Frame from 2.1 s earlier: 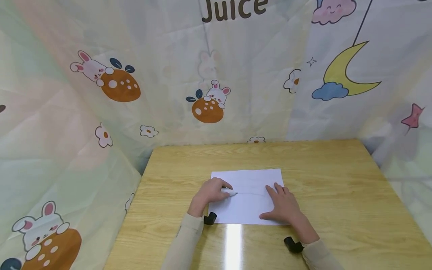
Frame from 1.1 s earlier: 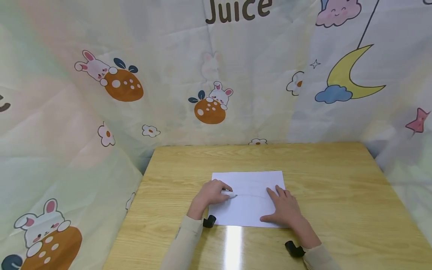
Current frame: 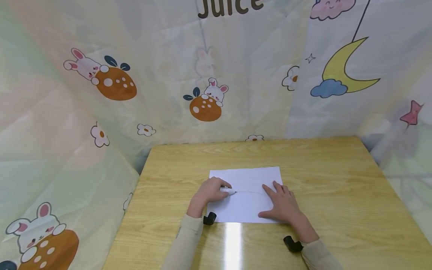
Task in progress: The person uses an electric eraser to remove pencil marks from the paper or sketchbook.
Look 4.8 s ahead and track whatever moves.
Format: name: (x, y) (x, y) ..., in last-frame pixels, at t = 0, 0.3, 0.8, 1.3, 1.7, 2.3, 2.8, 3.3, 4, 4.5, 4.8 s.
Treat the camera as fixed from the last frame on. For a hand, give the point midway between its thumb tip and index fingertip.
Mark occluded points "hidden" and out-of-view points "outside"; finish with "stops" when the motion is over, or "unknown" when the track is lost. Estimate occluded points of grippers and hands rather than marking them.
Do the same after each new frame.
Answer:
white electric eraser pen: (227, 191) (228, 190) (228, 190) (228, 189) (229, 189) (232, 189) (233, 189) (233, 188) (232, 189) (232, 189) (235, 189)

